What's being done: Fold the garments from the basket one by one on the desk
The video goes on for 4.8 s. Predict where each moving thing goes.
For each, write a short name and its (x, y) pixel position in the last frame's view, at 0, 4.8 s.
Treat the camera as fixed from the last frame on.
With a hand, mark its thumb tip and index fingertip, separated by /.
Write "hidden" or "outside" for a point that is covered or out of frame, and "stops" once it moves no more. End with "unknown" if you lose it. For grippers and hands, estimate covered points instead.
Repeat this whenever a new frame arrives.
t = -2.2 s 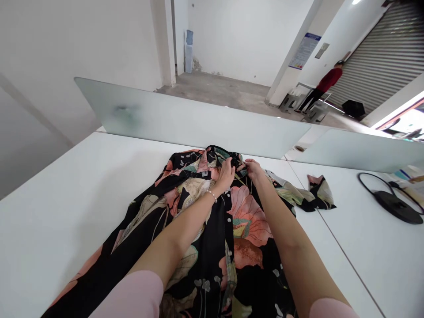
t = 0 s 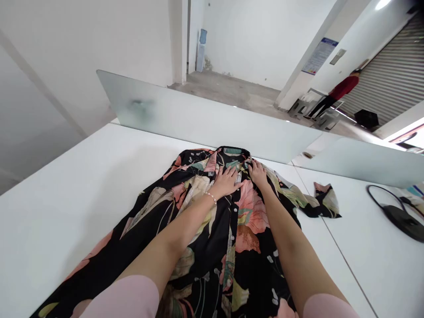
left hand: (242, 183)/(239, 172) (226, 163)/(229, 159)
right hand: (247, 167)/(247, 162) outside

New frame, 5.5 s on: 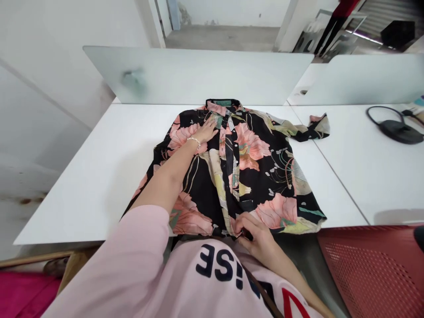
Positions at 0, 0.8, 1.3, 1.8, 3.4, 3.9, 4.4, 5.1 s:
black floral shirt: (227, 161) (229, 162) (232, 162) (234, 164) (232, 170) stops
left hand: (217, 131)/(217, 124) (223, 135)/(222, 130) (228, 137)/(228, 126) (235, 142)/(231, 130) (239, 145)/(240, 137) stops
right hand: (238, 232)/(238, 235) (254, 217)/(257, 204) (255, 231)/(245, 228) (247, 235)/(248, 238) (316, 129)/(317, 131) (319, 131)/(323, 128) (402, 121)/(404, 118) unknown

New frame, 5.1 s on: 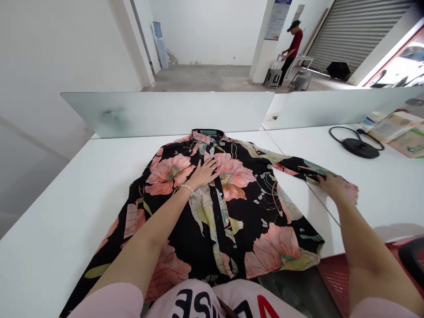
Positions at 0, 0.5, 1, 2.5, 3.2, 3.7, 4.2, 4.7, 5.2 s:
black floral shirt: (218, 196) (219, 197) hidden (219, 198) (218, 196) (214, 197) (213, 199) (212, 202) (214, 199)
left hand: (219, 172)/(221, 164) (219, 175)/(223, 168) (217, 149)/(225, 152) (199, 154)/(192, 151) (169, 161)/(170, 156) (130, 207)/(123, 209) unknown

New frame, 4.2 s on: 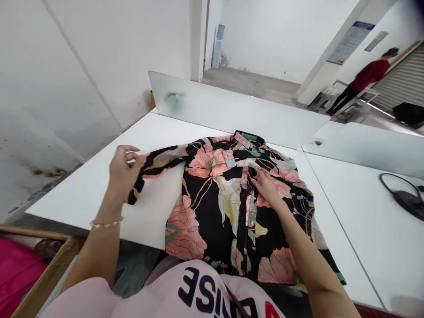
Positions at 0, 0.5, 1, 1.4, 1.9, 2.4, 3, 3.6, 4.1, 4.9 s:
right hand: (252, 178)/(253, 169) (226, 205)/(225, 202) (208, 232)/(207, 230) (203, 221)/(195, 203) (294, 242)/(291, 248) (270, 223)/(273, 223) (313, 179)/(316, 178) (283, 164)/(284, 162) (271, 158)/(274, 157) (273, 158)/(277, 157)

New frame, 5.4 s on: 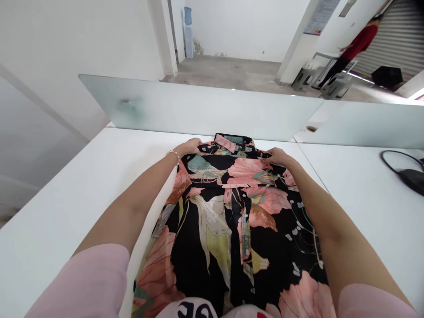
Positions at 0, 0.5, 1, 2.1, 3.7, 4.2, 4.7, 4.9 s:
black floral shirt: (233, 216) (238, 213) (243, 229) (240, 242) (240, 233) (241, 235) (245, 248) (244, 248)
left hand: (203, 155)/(201, 148) (207, 127)/(216, 119) (183, 220)/(195, 204) (219, 246)/(229, 245) (166, 224)/(161, 208) (166, 240)/(167, 219) (155, 249)/(155, 240) (158, 227)/(161, 221)
right hand: (262, 160)/(266, 160) (288, 138)/(288, 134) (302, 247)/(293, 231) (299, 265)/(288, 255) (315, 259)/(320, 244) (301, 257)/(316, 240) (335, 255)/(356, 243) (344, 246)/(365, 235)

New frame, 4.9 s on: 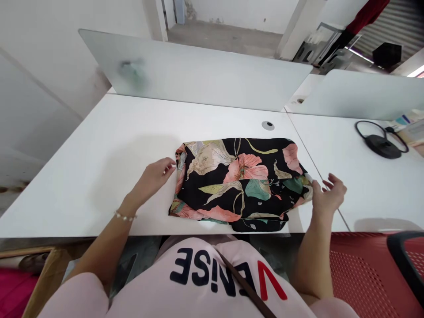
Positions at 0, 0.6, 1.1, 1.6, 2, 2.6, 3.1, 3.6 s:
black floral shirt: (240, 182) (237, 182) (238, 183) (228, 183) (217, 183) (212, 181) stops
left hand: (174, 167)/(175, 166) (172, 145)/(176, 145) (190, 154)/(192, 154) (189, 158)/(192, 155) (189, 157)/(191, 155) (203, 159)/(199, 146) (184, 143)/(185, 139) (193, 142)/(185, 145)
right hand: (312, 181)/(328, 174) (280, 172)/(286, 164) (298, 162)/(303, 166) unknown

